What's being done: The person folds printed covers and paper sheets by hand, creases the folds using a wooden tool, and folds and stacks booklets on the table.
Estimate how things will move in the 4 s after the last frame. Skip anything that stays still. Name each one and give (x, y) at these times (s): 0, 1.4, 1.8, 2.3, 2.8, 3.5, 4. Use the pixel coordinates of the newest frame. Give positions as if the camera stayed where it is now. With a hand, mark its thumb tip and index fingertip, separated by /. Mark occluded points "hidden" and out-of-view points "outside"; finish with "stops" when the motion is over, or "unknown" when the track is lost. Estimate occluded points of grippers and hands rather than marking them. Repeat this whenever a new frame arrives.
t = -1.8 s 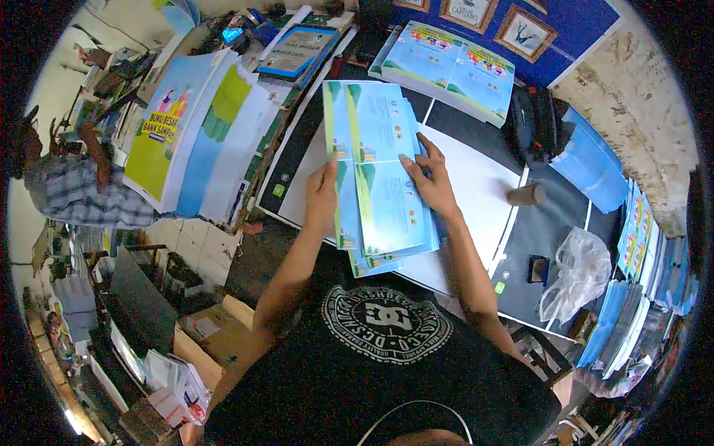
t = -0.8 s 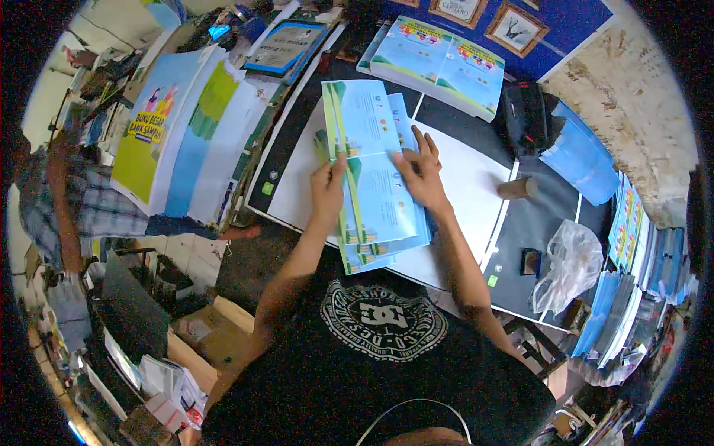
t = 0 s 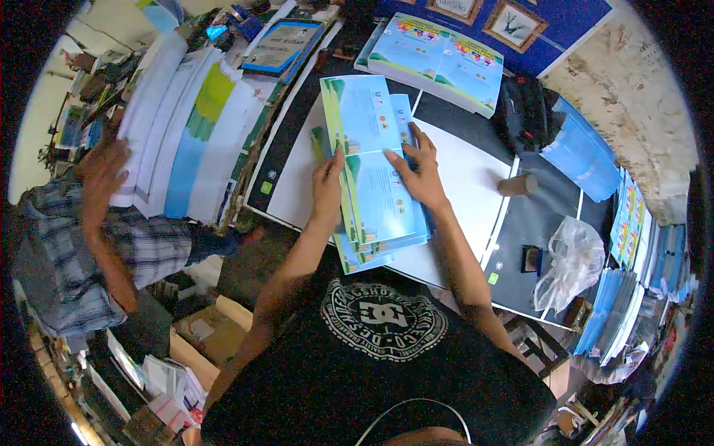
bundle of folded blue booklets: (371, 169) (368, 167) (362, 164) (377, 169) (373, 166) (368, 171) (336, 166)
left hand: (340, 152)/(353, 154) (287, 154)/(299, 151) (308, 147)/(315, 147) (274, 150)/(288, 151) (337, 150)/(346, 155) (342, 182)/(299, 166) (338, 187)/(307, 167)
right hand: (388, 158)/(395, 152) (392, 157)/(397, 155) (391, 158)/(395, 143) (392, 157)/(396, 143) (391, 159)/(393, 154) (431, 153)/(448, 141) (331, 186)/(359, 162)

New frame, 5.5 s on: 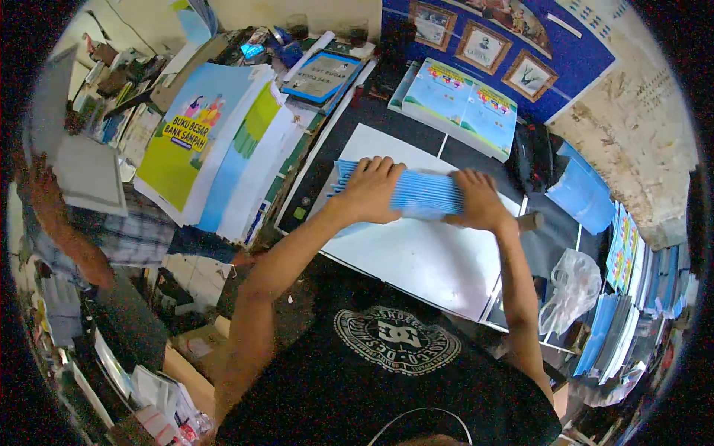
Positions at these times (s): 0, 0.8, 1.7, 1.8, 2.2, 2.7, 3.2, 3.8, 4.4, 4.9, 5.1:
bundle of folded blue booklets: (411, 192) (402, 195) (405, 207) (407, 200) (406, 201) (405, 204) (408, 206) (405, 153) (394, 207) stops
left hand: (395, 209)/(398, 168) (381, 213)/(382, 171) (349, 215)/(347, 187) (349, 210)/(349, 186) (361, 226)/(331, 171) (351, 227)/(335, 188) (349, 213)/(334, 179) (369, 210)/(363, 182) (376, 223)/(382, 194) (385, 217)/(385, 205) (382, 214)/(385, 202)
right hand: (449, 217)/(455, 176) (493, 192)/(467, 163) (465, 225)/(469, 211) (470, 220)/(473, 200) (457, 232)/(483, 195) (461, 231)/(473, 195) (456, 224)/(467, 221) (401, 254)/(404, 216) (408, 228)/(414, 193) (406, 225)/(407, 203) (405, 221)/(409, 204)

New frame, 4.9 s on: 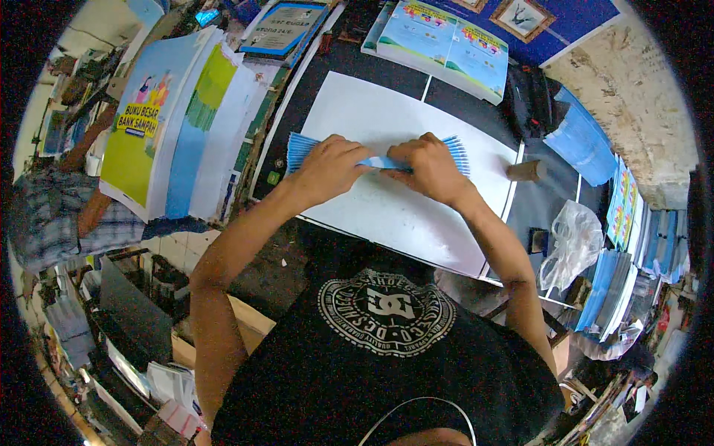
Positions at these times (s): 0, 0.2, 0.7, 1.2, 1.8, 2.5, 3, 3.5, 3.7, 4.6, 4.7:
bundle of folded blue booklets: (378, 162) (378, 160) (377, 160) (378, 168) (377, 163) (386, 166) (378, 164) (382, 177) (380, 186) (396, 193) (396, 182)
left hand: (366, 172)/(365, 159) (363, 169)/(364, 155) (359, 171)/(363, 157) (356, 175)/(359, 161) (341, 167)/(333, 162) (336, 169)/(327, 162) (303, 173)/(299, 165) (296, 185)/(300, 171) (289, 183)/(297, 171) (316, 190)/(319, 175) (325, 190)/(319, 163)
right hand: (391, 179)/(390, 154) (389, 175)/(392, 155) (377, 177)/(390, 163) (401, 176)/(413, 171) (416, 174)/(423, 166) (443, 181)/(445, 171) (449, 181)/(451, 173) (448, 194)/(450, 174) (448, 204)/(446, 184) (467, 218)/(472, 195) (458, 195)/(470, 170)

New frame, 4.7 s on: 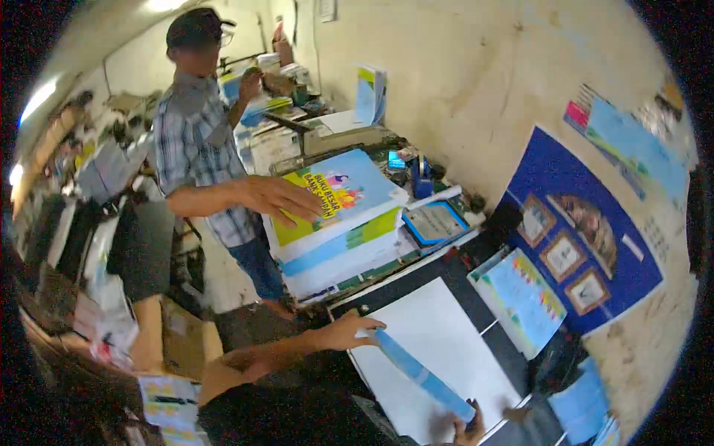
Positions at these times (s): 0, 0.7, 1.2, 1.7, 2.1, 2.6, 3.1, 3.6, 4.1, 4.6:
bundle of folded blue booklets: (422, 375) (433, 364) (428, 369) (421, 376) (423, 380) (446, 381) (428, 378) (427, 376) (424, 378) (419, 383)
left hand: (376, 346)/(385, 328) (389, 347)/(387, 311) (385, 346)/(389, 317) (384, 335)/(384, 324) (462, 348)/(472, 332) (456, 360)/(468, 340) (446, 350)/(456, 331) (440, 343)/(450, 325) (435, 330)/(444, 316) (436, 343)/(442, 333)
right hand: (457, 409)/(479, 396) (462, 407)/(486, 395) (455, 407)/(483, 400) (457, 404)/(472, 406) (451, 404)/(465, 408) (455, 363)/(498, 344) (455, 360)/(481, 344) (477, 375)/(496, 353) (473, 374)/(482, 358) (424, 385)/(445, 367)

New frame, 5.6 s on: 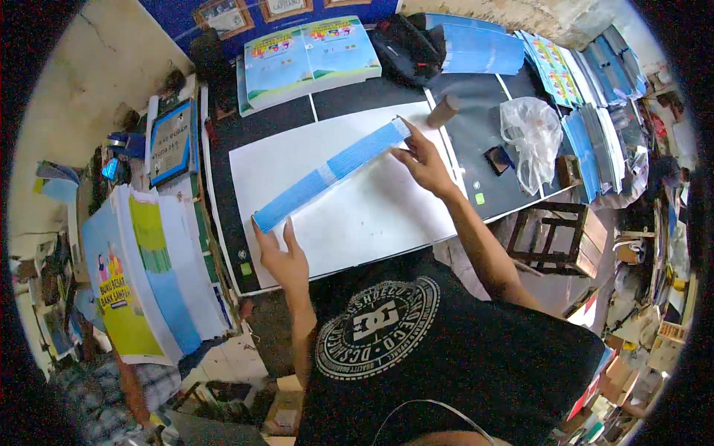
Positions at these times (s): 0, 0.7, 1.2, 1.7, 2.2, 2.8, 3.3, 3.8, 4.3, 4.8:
bundle of folded blue booklets: (329, 174) (332, 177) (331, 171) outside (483, 36) (481, 50) stops
left hand: (284, 225)/(258, 213) (300, 212)/(282, 209) (292, 214)/(280, 212) (290, 210)/(280, 206) (288, 215)/(281, 214) (289, 220)/(286, 222) (286, 219)/(283, 220) (278, 215)/(275, 214) (288, 104)/(281, 100) (301, 93)/(294, 79)
right hand: (394, 152)/(398, 120) (396, 154)/(387, 126) (338, 173)/(334, 164) outside (503, 28)/(505, 42) (502, 34)/(521, 64) unknown

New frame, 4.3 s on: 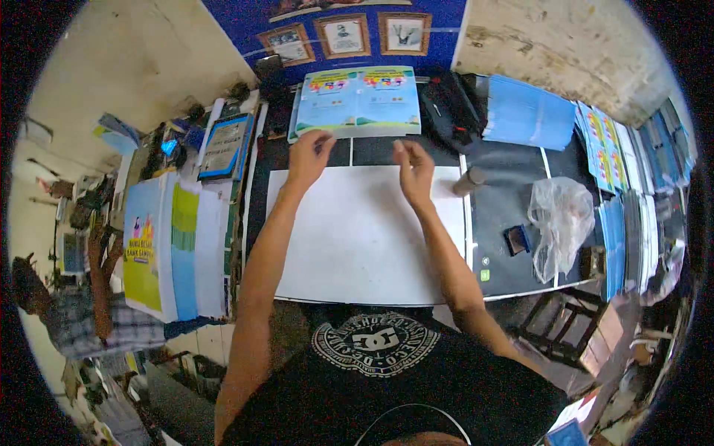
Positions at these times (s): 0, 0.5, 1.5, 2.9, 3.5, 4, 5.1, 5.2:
batch of printed cover sheets with white backs: (358, 99) (358, 99) (358, 99) (358, 99) (358, 99) (358, 99) (353, 126) (342, 138)
left hand: (331, 143)/(327, 137) (349, 133)/(346, 119) (349, 134)/(349, 123) (350, 132)/(347, 125) (351, 133)/(347, 125) (351, 132)/(346, 124) (267, 146)/(268, 149) (261, 178)/(265, 181)
right hand: (403, 145)/(399, 148) (382, 159)/(382, 159) (384, 163)/(383, 165) (384, 164)/(383, 166) (385, 165)/(384, 166) (384, 165)/(384, 167) (374, 164)/(383, 149) (370, 171)/(372, 169)

